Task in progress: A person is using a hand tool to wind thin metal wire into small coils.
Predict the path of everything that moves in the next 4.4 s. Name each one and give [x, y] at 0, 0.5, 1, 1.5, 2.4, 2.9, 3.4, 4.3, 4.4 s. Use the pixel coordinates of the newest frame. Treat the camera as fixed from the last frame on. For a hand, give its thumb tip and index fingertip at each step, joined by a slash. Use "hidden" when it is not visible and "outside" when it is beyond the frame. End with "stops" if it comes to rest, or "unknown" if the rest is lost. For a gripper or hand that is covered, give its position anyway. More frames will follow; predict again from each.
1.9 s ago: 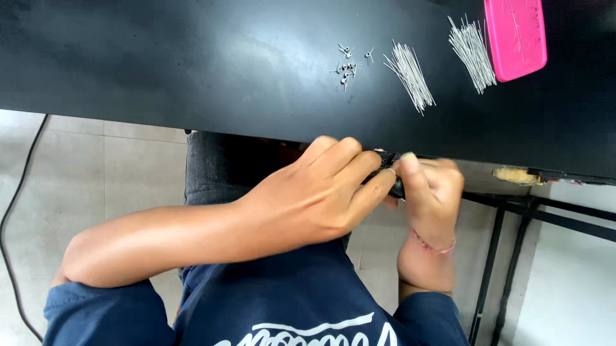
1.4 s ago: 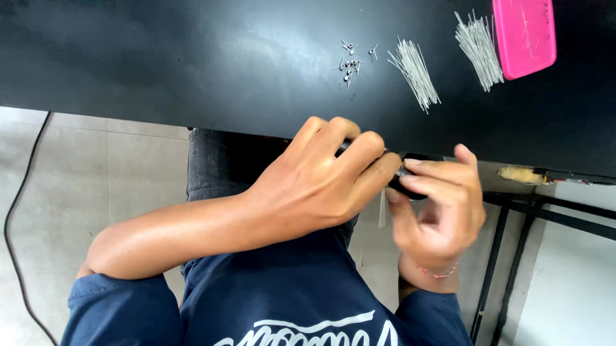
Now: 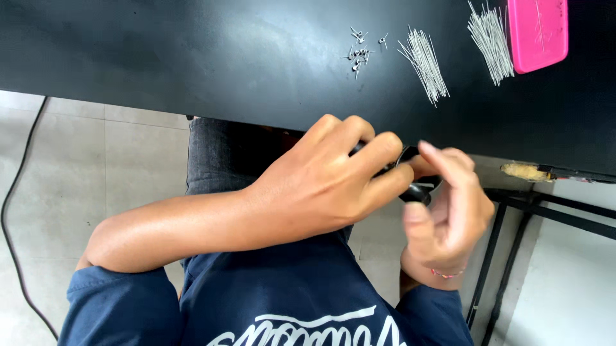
black-handled tool with thin metal rod: [360, 149] [367, 157] [364, 159] [361, 155] [358, 151] [362, 158] [375, 172] [349, 84] [350, 82]
short black winding knob: [416, 194] [420, 202] [417, 199] [414, 196] [414, 196] [417, 192] [419, 188] [444, 98] [444, 101]
left hand: [381, 151]/[385, 170] [387, 163]/[386, 183] [390, 168]/[385, 182] [386, 163]/[376, 182] [369, 152]/[382, 172] [395, 173]/[389, 182] [413, 192]/[426, 183] [363, 83]/[348, 22] [369, 78]/[349, 27]
right hand: [419, 214]/[421, 150] [444, 176]/[436, 143] [435, 195]/[401, 141] [428, 192]/[431, 158] [429, 218]/[425, 152] [443, 186]/[428, 143] [448, 174]/[413, 130] [432, 73]/[436, 80] [439, 71]/[437, 80]

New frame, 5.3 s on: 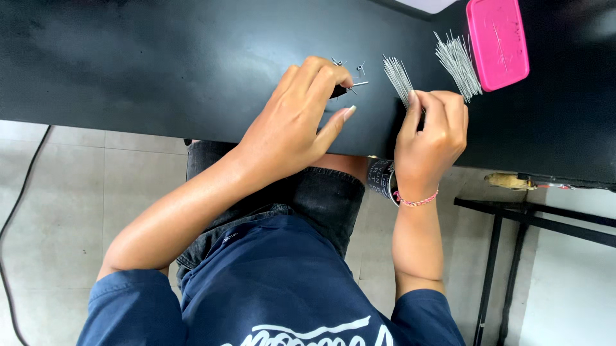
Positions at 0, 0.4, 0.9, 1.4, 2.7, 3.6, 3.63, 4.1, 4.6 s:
black-handled tool with thin metal rod: [340, 90] [345, 91] [352, 92] [351, 182] [363, 178] [351, 167] [351, 167] [359, 177] [364, 184]
short black winding knob: [422, 119] [416, 118] [409, 170] hidden [410, 167] [397, 175] [401, 175] [409, 183] [396, 191]
thin metal wire: hidden hidden [377, 138] [378, 197] [382, 166] [373, 140] [374, 140] [381, 148] [386, 154]
left hand: [347, 112]/[349, 90] [350, 112]/[353, 90] [369, 125]/[372, 115] [357, 189]/[363, 178] [362, 193]/[385, 179] [357, 173]/[367, 162] [359, 174]/[369, 163] [364, 182]/[373, 171] [370, 191]/[379, 175]
right hand: [416, 92]/[414, 98] [407, 96]/[407, 100] [390, 141]/[390, 150] [429, 212]/[430, 204] [433, 168]/[434, 166] [393, 181]/[402, 168] [393, 183]/[406, 169] [413, 189]/[422, 179] [391, 201]/[420, 186]

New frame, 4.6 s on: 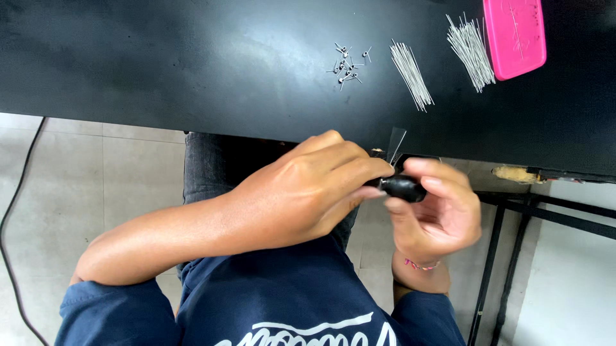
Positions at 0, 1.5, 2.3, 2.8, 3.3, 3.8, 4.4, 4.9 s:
black-handled tool with thin metal rod: [372, 182] [370, 174] [354, 154] [361, 164] [357, 162] [357, 163] [355, 163] [352, 157]
short black winding knob: [404, 188] [413, 189] [410, 185] [409, 193] [409, 203] [407, 199] [407, 193] [407, 187]
thin metal wire: [397, 150] [375, 214] hidden hidden hidden hidden hidden hidden
left hand: [378, 189]/[388, 173] [380, 161]/[397, 165] [357, 150]/[374, 169] [393, 178]/[382, 183] [384, 170]/[380, 177] [384, 173]/[365, 191] [376, 166]/[378, 177] [376, 161]/[376, 172]
right hand: [399, 199]/[431, 183] [399, 199]/[419, 181] [389, 193]/[412, 194] [432, 188]/[406, 165] [432, 219]/[398, 150] [434, 181]/[439, 151] [411, 190]/[397, 144] [397, 190]/[430, 169]

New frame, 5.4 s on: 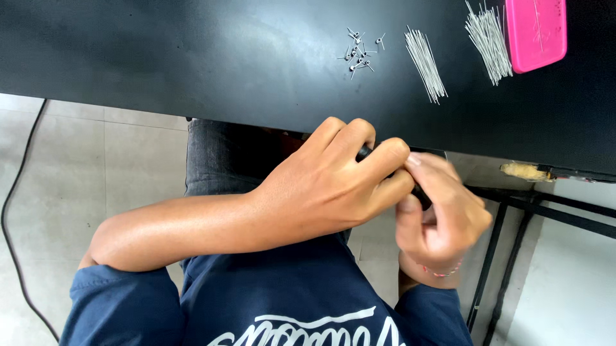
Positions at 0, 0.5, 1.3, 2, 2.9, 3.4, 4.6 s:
black-handled tool with thin metal rod: [364, 153] [354, 144] [362, 149] [364, 141] [367, 39] [378, 157] [394, 167]
short black winding knob: [421, 196] [413, 186] [411, 195] [476, 136] [443, 139] [428, 198] [439, 151]
thin metal wire: hidden hidden hidden hidden [403, 103] [403, 175] [425, 147]
left hand: [383, 154]/[379, 176] [360, 141]/[386, 159] [386, 152]/[395, 162] [375, 160]/[372, 119] [395, 90]/[396, 62] [389, 169]/[391, 156] [394, 187]/[419, 174]
right hand: [418, 197]/[419, 154] [406, 196]/[429, 171] [425, 187]/[417, 142] [476, 136]/[504, 120] [427, 103]/[425, 127] [461, 194]/[455, 190] [459, 155]/[469, 156]

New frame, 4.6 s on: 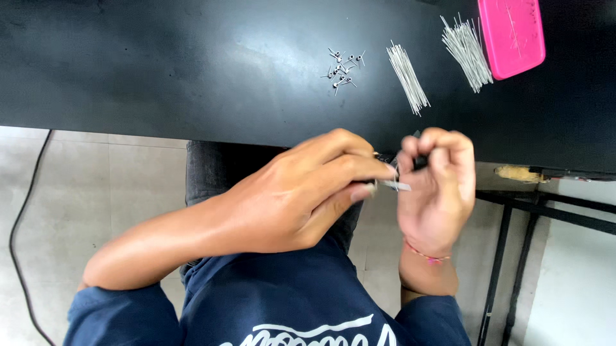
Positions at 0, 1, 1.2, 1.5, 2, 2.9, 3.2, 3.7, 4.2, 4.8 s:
black-handled tool with thin metal rod: [368, 181] [363, 193] [349, 176] [348, 176] [338, 165] [344, 171] stops
short black winding knob: [420, 161] [394, 203] [394, 190] [399, 204] [397, 204] [401, 209] [393, 214] [399, 210] [399, 206] [399, 202]
thin metal wire: [395, 161] [390, 185] [394, 186] [400, 186] [410, 188] [402, 199] [399, 203] hidden hidden hidden
left hand: [368, 199]/[391, 186] [363, 190]/[377, 187] [371, 181]/[368, 178] [368, 172]/[359, 185] [360, 166]/[374, 177] [365, 174]/[363, 188] [370, 181]/[365, 187] [379, 188]/[358, 202] [368, 178]/[369, 185] [363, 177]/[358, 198]
right hand: [438, 165]/[448, 165] [401, 196]/[402, 190] [398, 156]/[391, 201] [417, 193]/[387, 199] [397, 210]/[408, 193] [395, 213]/[395, 172] [415, 224]/[387, 158] [418, 193]/[427, 162] [394, 206]/[392, 157] [407, 195]/[433, 161]

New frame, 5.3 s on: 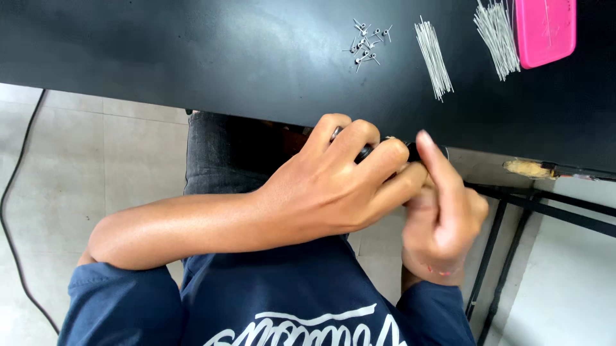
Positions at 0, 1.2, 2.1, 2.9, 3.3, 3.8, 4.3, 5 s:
black-handled tool with thin metal rod: [364, 153] [364, 151] [356, 131] [374, 43] [375, 34] [376, 156] [394, 211] [396, 207]
short black winding knob: hidden hidden [463, 125] [458, 95] [444, 142] [429, 192] [430, 200] [431, 213]
thin metal wire: hidden hidden hidden hidden [404, 107] [404, 175] [403, 217] [404, 216]
left hand: [385, 155]/[383, 173] [395, 162]/[408, 164] [360, 155]/[358, 124] [380, 68]/[388, 35] [406, 80]/[404, 51] [387, 162]/[387, 147] [389, 191]/[389, 190] [394, 211]/[430, 212]
right hand: [416, 189]/[417, 147] [419, 188]/[421, 139] [450, 118]/[446, 101] [449, 61]/[448, 71] [431, 104]/[428, 124] [441, 182]/[438, 194] [417, 240]/[437, 238] [409, 215]/[432, 224]

